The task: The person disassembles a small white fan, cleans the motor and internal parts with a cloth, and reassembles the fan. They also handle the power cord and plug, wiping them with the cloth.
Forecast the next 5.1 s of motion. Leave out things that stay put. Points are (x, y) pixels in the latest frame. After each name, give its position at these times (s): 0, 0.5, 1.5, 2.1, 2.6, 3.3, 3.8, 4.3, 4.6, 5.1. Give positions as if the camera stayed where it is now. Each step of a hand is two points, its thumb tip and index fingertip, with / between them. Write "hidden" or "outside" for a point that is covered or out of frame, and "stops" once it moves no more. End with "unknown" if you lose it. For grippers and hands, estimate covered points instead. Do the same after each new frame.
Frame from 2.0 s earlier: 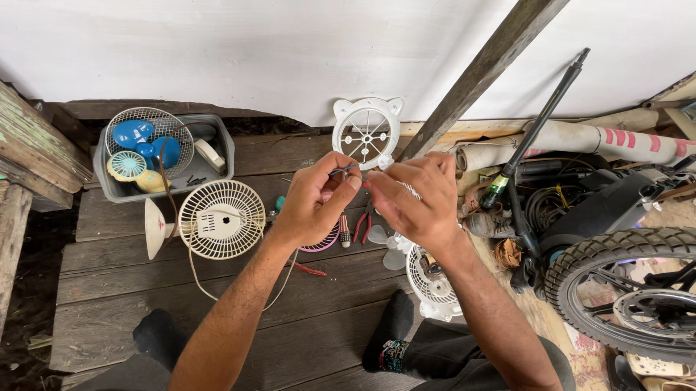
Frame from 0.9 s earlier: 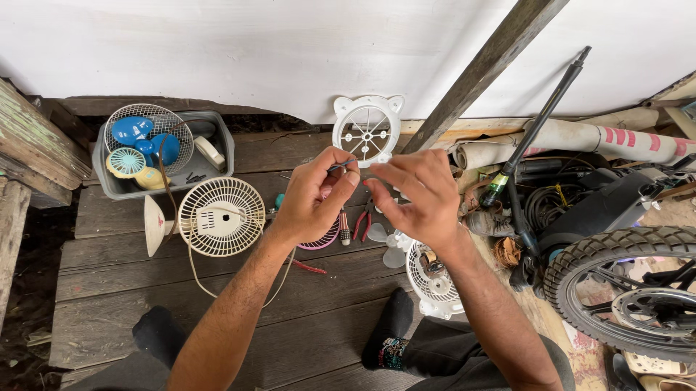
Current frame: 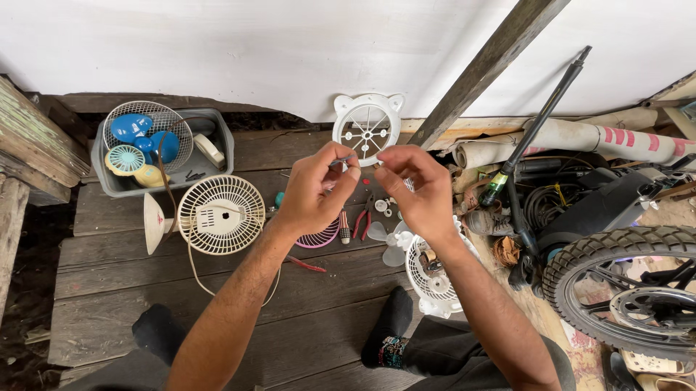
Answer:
beige power cord with plug: (276, 282) (294, 277) (292, 275) (288, 275) (294, 275) (288, 273) (294, 272) (205, 280) (289, 277) (290, 274)
left hand: (356, 173)/(355, 168) (367, 174)/(368, 173) (366, 172)/(369, 179) (366, 173)/(366, 172) (368, 176)/(369, 176) (374, 193)/(375, 167) (367, 174)/(367, 170) (377, 183)/(378, 172) (379, 199)/(379, 191) (360, 178)/(362, 175)
right hand: (380, 174)/(380, 162) (378, 175)/(379, 169) (377, 179)/(374, 173) (378, 183)/(375, 166) (379, 176)/(382, 171) (388, 178)/(387, 172) (386, 175)/(385, 170) (390, 174)/(389, 177) (384, 194)/(383, 188) (382, 180)/(383, 176)

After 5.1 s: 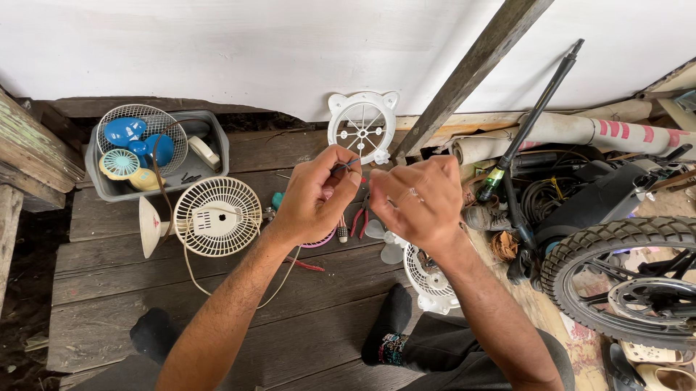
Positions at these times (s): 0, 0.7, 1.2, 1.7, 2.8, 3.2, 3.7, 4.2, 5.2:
left hand: (355, 178)/(357, 175) (370, 195)/(372, 189) (361, 176)/(362, 176) (369, 180)/(371, 174) (368, 181)/(370, 173) (366, 177)/(370, 179) (369, 182)/(366, 183) stops
right hand: (377, 179)/(378, 175) (383, 190)/(376, 187) (377, 175)/(377, 173) (380, 179)/(382, 174) (378, 185)/(376, 177) (386, 175)/(389, 164) (379, 181)/(382, 177) (389, 179)/(387, 166) (389, 171)/(385, 188)

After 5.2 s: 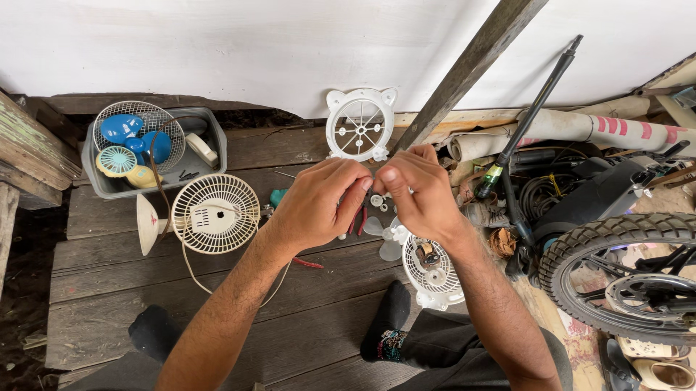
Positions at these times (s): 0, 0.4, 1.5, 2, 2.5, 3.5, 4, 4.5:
beige power cord with plug: (283, 276) (281, 277) (284, 272) (339, 174) (260, 198) (245, 238) (268, 216) (285, 217)
left hand: (370, 183)/(363, 185) (368, 179)/(366, 181) (329, 149)/(350, 150) (299, 189)/(293, 207) (301, 127)/(302, 153) (199, 175)/(205, 181) (266, 234)/(251, 231) (260, 227)/(254, 221)
right hand: (386, 169)/(382, 186) (378, 180)/(382, 172) (336, 166)/(329, 163) (446, 83)/(436, 86) (409, 83)/(388, 87) (213, 159)/(203, 165) (256, 163)/(250, 164) (297, 150)/(287, 146)

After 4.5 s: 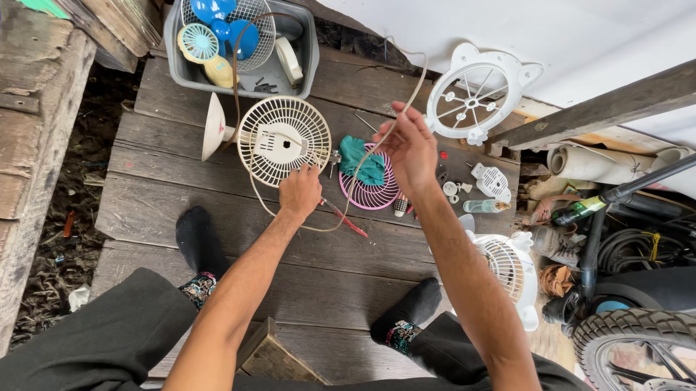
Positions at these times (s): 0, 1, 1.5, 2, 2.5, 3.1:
beige power cord with plug: (352, 185) (332, 166) (384, 169) (428, 105) (384, 21) (376, 19)
left hand: (317, 180)/(314, 171) (352, 167)/(338, 184) (381, 146)/(320, 172) (399, 128)/(343, 164) (322, 73)/(275, 146) (305, 61)/(255, 140)
right hand: (404, 118)/(392, 107) (394, 78)/(392, 76) (439, 84)/(448, 70) (446, 98)/(441, 84) (501, 58)/(494, 17) outside

